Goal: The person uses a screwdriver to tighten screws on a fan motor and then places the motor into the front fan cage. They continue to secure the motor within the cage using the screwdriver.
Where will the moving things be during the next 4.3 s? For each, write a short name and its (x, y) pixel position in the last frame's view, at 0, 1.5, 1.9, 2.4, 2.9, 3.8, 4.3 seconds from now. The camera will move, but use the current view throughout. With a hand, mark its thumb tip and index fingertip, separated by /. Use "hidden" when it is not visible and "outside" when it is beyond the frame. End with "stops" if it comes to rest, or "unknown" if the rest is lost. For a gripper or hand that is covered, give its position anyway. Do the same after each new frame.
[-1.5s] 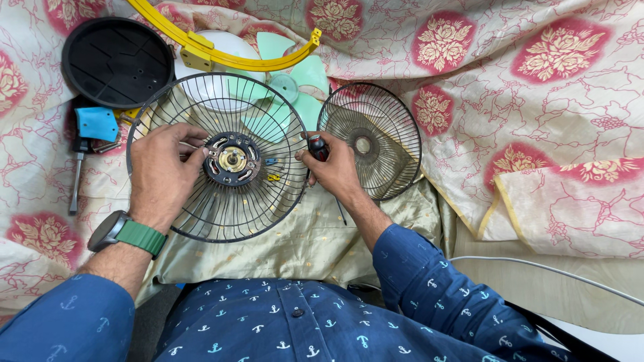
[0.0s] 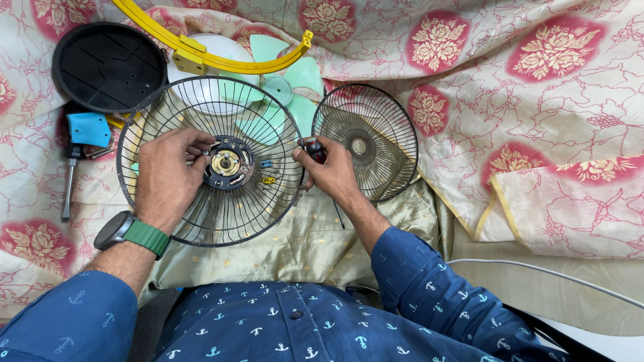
black and red screwdriver: (318, 155) (316, 153) (316, 154) (321, 151) (310, 91) (224, 117) (218, 117)
right hand: (294, 152)/(299, 149) (292, 151)/(298, 150) (293, 151)/(298, 150) (299, 144)/(305, 137) (302, 101)/(309, 71) (227, 126)/(231, 86) (218, 127)/(224, 83)

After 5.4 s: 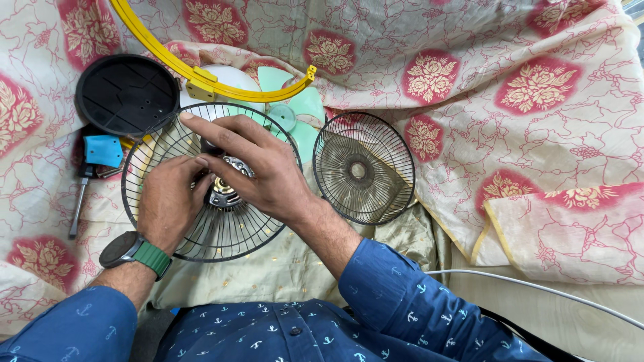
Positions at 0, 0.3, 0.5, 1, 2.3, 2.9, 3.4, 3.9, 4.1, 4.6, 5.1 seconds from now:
black and red screwdriver: (210, 149) (206, 146) (203, 143) (192, 143) (182, 150) (193, 136) (188, 135) (180, 133) (186, 131) (205, 131) (225, 127)
right hand: (205, 161)/(192, 122) (206, 165)/(187, 116) (199, 160)/(179, 111) (189, 161)/(165, 109) (176, 162)/(142, 117) (188, 148)/(156, 89) (186, 147)/(149, 89) (175, 143)/(135, 87) (179, 141)/(142, 85) (200, 139)/(177, 79) (221, 124)/(224, 62)

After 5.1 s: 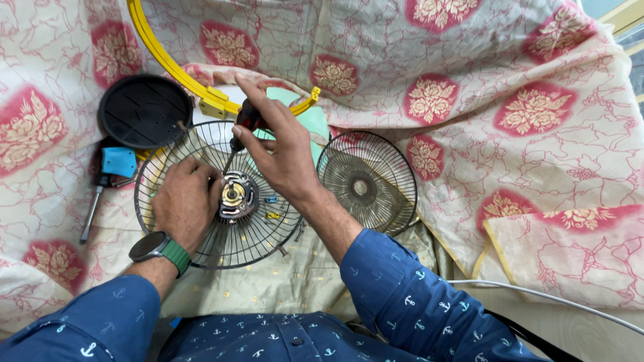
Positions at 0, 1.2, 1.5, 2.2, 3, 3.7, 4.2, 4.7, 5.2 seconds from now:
black and red screwdriver: (240, 136) (229, 142) (228, 141) (225, 141) (217, 143) (215, 141) (216, 142) (210, 141) (208, 140)
left hand: (223, 183)/(216, 182) (223, 185)/(216, 174) (223, 185)/(218, 174) (224, 186)/(216, 175) (225, 186)/(215, 172) (219, 184)/(217, 165) (220, 184)/(215, 169) stops
right hand: (236, 133)/(243, 78) (222, 142)/(222, 90) (224, 142)/(220, 89) (219, 144)/(214, 97) (211, 146)/(196, 105) (209, 144)/(195, 106) (215, 144)/(197, 103) (203, 144)/(181, 102) (201, 145)/(185, 107)

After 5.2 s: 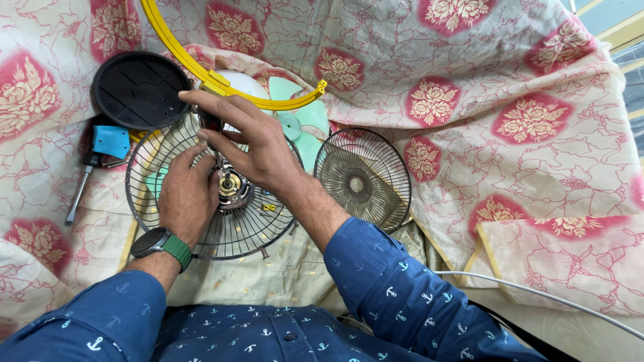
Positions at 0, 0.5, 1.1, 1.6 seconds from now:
black and red screwdriver: (211, 131) (217, 134) (223, 135) (228, 137)
left hand: (217, 175)/(213, 162) (220, 177)/(216, 163) (223, 177)/(218, 162) (210, 188)/(215, 162)
right hand: (204, 135)/(189, 95) (220, 140)/(199, 97) (222, 140)/(208, 100) (231, 147)/(219, 97)

